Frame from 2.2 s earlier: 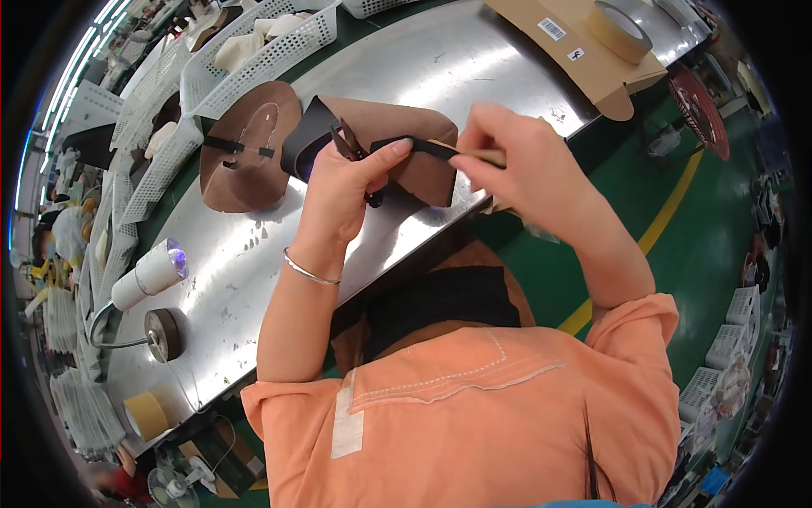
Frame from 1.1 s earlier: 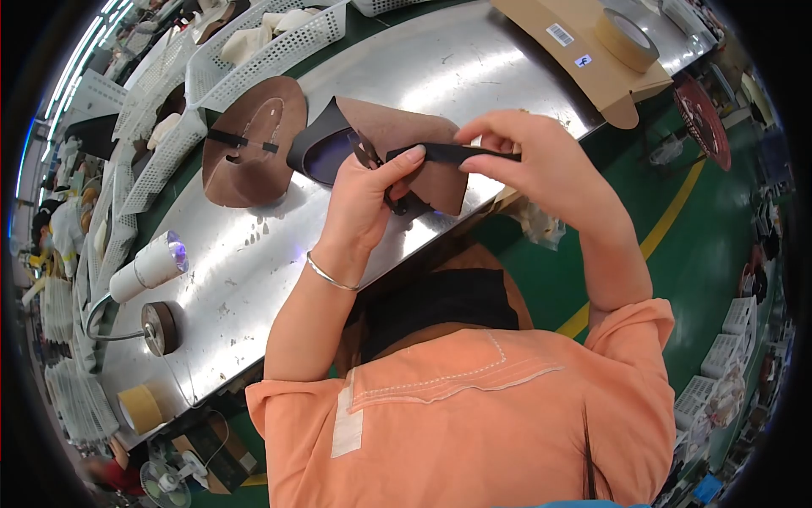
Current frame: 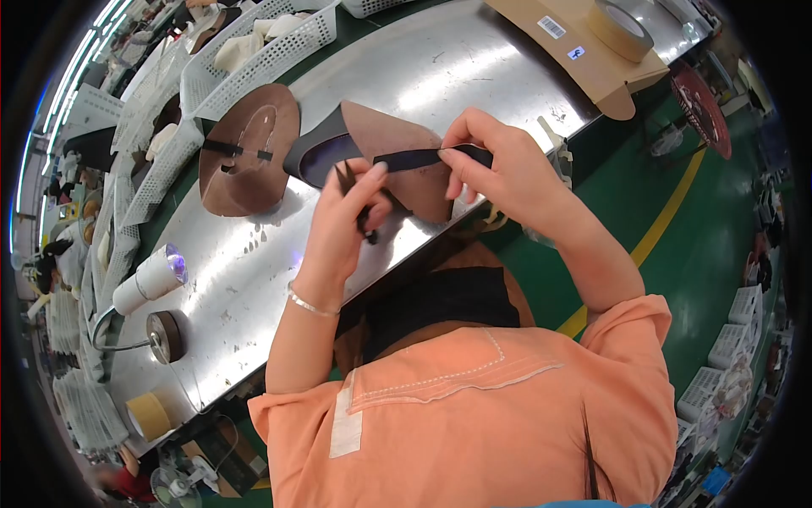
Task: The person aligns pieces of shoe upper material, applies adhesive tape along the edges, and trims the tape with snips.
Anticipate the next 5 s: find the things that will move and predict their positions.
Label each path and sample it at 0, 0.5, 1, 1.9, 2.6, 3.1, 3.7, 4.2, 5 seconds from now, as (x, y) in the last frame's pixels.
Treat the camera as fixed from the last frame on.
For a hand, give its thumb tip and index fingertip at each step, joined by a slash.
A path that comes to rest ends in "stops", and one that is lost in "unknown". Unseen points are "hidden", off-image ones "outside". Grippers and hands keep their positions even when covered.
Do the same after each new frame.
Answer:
brown and black shoe upper: (378, 150) (414, 187) (416, 210) (392, 164) (388, 162) (366, 138) (376, 159) (364, 164) (358, 170)
black thread snips: (355, 197) (410, 162) (354, 104) (352, 126) (359, 184) (433, 159) (350, 209) (366, 205) (349, 233)
black adhesive tape strip: (444, 156) (458, 164) (476, 173) (459, 158) (461, 153) (475, 155) (475, 165) (496, 168) (473, 179)
left hand: (379, 171)/(374, 171) (382, 164)/(399, 142) (412, 179)/(425, 160) (353, 129)/(362, 102) (388, 182)/(368, 152) (405, 182)/(421, 148) (363, 163)/(376, 171) (406, 175)/(401, 171) (362, 200)/(351, 191)
right hand: (448, 159)/(452, 154) (453, 168)/(463, 160) (454, 177)/(468, 166) (466, 160)/(475, 156) (468, 156)/(471, 153) (466, 156)/(469, 155) (470, 164)/(471, 164) (450, 185)/(494, 170) (434, 191)/(465, 165)

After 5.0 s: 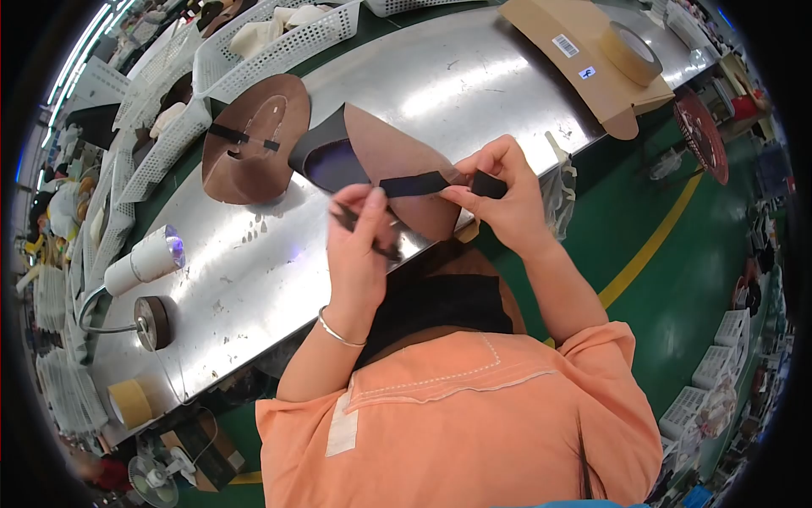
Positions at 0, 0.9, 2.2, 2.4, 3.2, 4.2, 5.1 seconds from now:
brown and black shoe upper: (378, 165) (369, 145) (287, 13) (287, 13) hidden hidden hidden
brown and black shoe upper: (254, 141) (254, 141) (254, 141) (254, 141) (254, 141) (327, 173) (322, 184)
black thread snips: (359, 229) (389, 219) (342, 129) (409, 156) (264, 232) (301, 247) (290, 276)
black adhesive tape strip: (487, 185) (458, 220) (468, 155) (463, 162) (377, 207) (373, 222) (316, 241)
left hand: (376, 196)/(364, 186) (396, 214)/(406, 201) (370, 100)/(364, 90) (442, 151)/(436, 152) (271, 219)/(268, 201) (341, 230)/(330, 214) (321, 262)/(309, 239)
right hand: (449, 194)/(481, 171) (443, 218)/(465, 208) (457, 157)/(473, 154) (450, 161)/(465, 158) (383, 202)/(381, 210) (385, 217)/(382, 219) (313, 239)/(323, 237)

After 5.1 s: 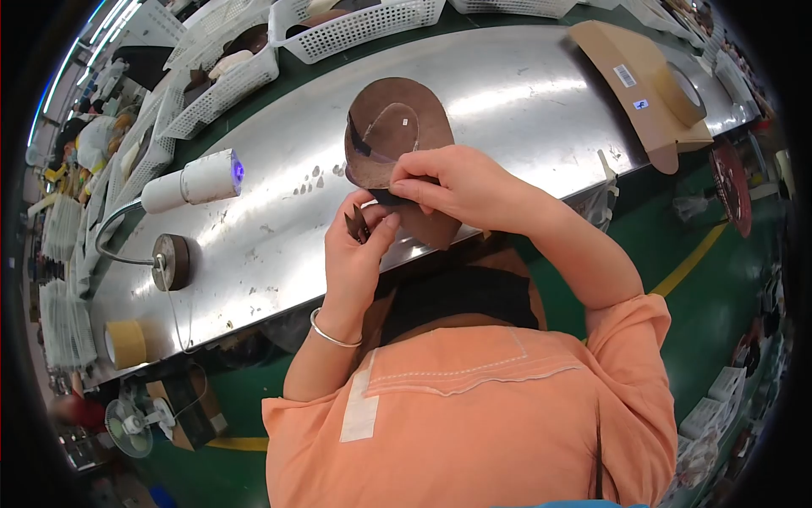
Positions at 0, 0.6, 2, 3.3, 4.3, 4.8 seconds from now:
brown and black shoe upper: (396, 150) (398, 151) (401, 186) (411, 189) stops
black thread snips: (358, 226) (356, 230) (353, 246) (372, 243) stops
black adhesive tape strip: (396, 194) (389, 201) (438, 217) stops
left hand: (395, 217)/(384, 194) (386, 214)/(379, 208) (393, 235)/(390, 224) (418, 235)/(412, 223) (415, 234)/(407, 220) (414, 240)/(405, 217)
right hand: (400, 189)/(404, 192) (397, 191)/(404, 194) (479, 204)/(488, 201) (462, 227)/(476, 212) (468, 210)/(488, 203) (463, 203)/(482, 200)

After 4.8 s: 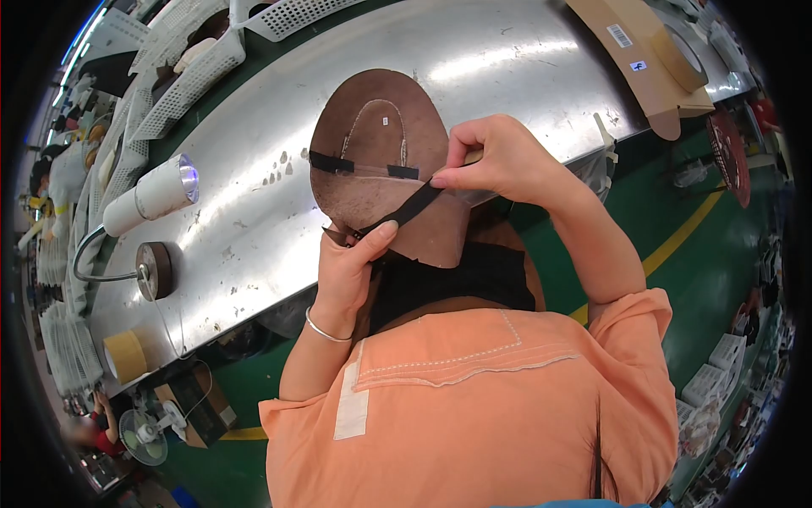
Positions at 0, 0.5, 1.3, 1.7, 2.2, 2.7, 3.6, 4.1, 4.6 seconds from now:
brown and black shoe upper: (384, 168) (388, 170) (384, 166) (387, 165) (386, 166) (384, 169) (401, 160) (403, 149) (399, 173)
black thread snips: (340, 237) (342, 240) (344, 233) (347, 238) (347, 237) (343, 241) (405, 188) hidden hidden
black adhesive tape strip: (416, 203) (423, 204) (390, 210) (415, 203) (417, 199) (407, 210) (409, 212) (444, 206) (468, 200)
left hand: (391, 227)/(379, 201) (393, 229)/(378, 195) (393, 214)/(381, 196) (397, 216)/(383, 196) (398, 222)/(382, 195) (388, 233)/(376, 212) (377, 203)/(399, 180) (406, 205)/(416, 197) (343, 229)/(337, 248)
right hand: (444, 180)/(465, 175) (450, 186)/(438, 168) (440, 225)/(440, 212) (440, 192)/(443, 181) (438, 184)/(441, 174) (430, 196)/(436, 190) (440, 204)/(442, 195) (441, 209)/(445, 201) (448, 200)/(457, 189)

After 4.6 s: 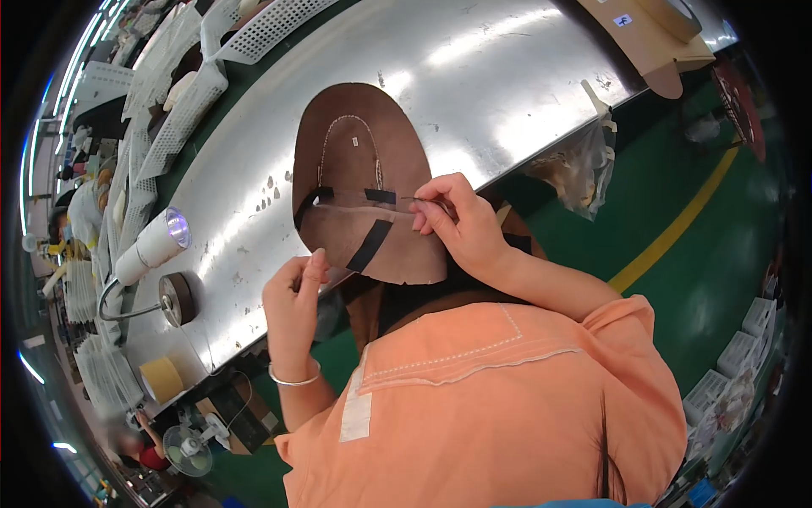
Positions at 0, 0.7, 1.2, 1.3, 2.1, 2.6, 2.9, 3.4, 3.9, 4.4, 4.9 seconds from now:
brown and black shoe upper: (365, 188) (355, 191) (367, 181) (369, 179) (354, 170) (351, 168) (379, 158) (282, 107) (355, 142) (358, 154) (360, 154)
black thread snips: hidden (328, 262) (356, 259) (360, 259) (308, 228) (326, 262) (286, 309) (239, 177) (341, 178) (339, 193) (346, 176)
black adhesive tape strip: (441, 203) (451, 163) (437, 184) (440, 182) (450, 230) (459, 171) (477, 140) (460, 138) (401, 164) (383, 182) (392, 169)
left hand: (319, 252)/(323, 267) (362, 235)/(366, 221) (389, 237)/(396, 227) (396, 238)/(397, 225) (266, 199)/(294, 166) (296, 233)/(321, 226) (315, 267)/(300, 279) (265, 125)/(252, 118) (372, 169)/(367, 157) (364, 189)/(367, 174) (372, 173)/(372, 166)
right hand: (420, 206)/(427, 194) (423, 204)/(427, 137) (397, 209)/(399, 154) (398, 194)/(404, 148) (417, 230)/(432, 236) (409, 178)/(443, 188) (418, 145)/(462, 148) (423, 147)/(441, 122) (411, 169)/(416, 174) (388, 188)/(395, 190) (398, 177)/(403, 181)

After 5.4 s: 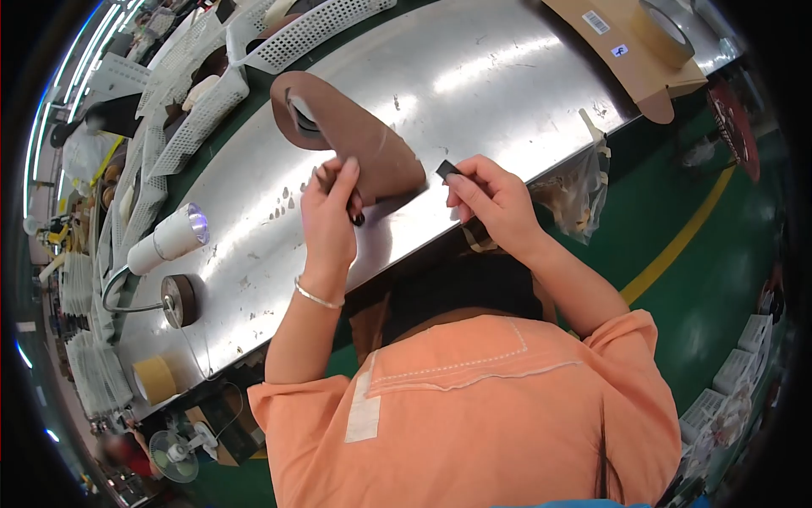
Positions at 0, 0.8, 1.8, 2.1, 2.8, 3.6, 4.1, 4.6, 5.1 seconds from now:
brown and black shoe upper: (355, 142) (329, 184) (324, 184) (325, 183) (329, 187) (328, 185) (332, 185) stops
black thread snips: (348, 206) (313, 233) (301, 243) (304, 246) (305, 252) (312, 243) (317, 243) (315, 233) (314, 244)
black adhesive tape strip: (449, 171) (365, 220) (342, 225) (341, 225) (348, 222) (353, 231) (355, 219) (359, 207) (368, 211)
left hand: (351, 161)/(352, 163) (330, 217)/(336, 223) (315, 221)/(319, 236) (336, 235)/(324, 245) (338, 237)/(327, 253) (349, 238)/(343, 230) (355, 242)/(350, 231) (346, 226)/(346, 224) (352, 237)/(348, 225)
right hand: (451, 182)/(450, 185) (365, 225)/(375, 221) (347, 227)/(366, 222) (348, 225)/(362, 221) (365, 205)/(379, 192) (364, 230)/(370, 214) (364, 213)/(379, 192) (362, 209)/(376, 192) (388, 190)/(408, 174)

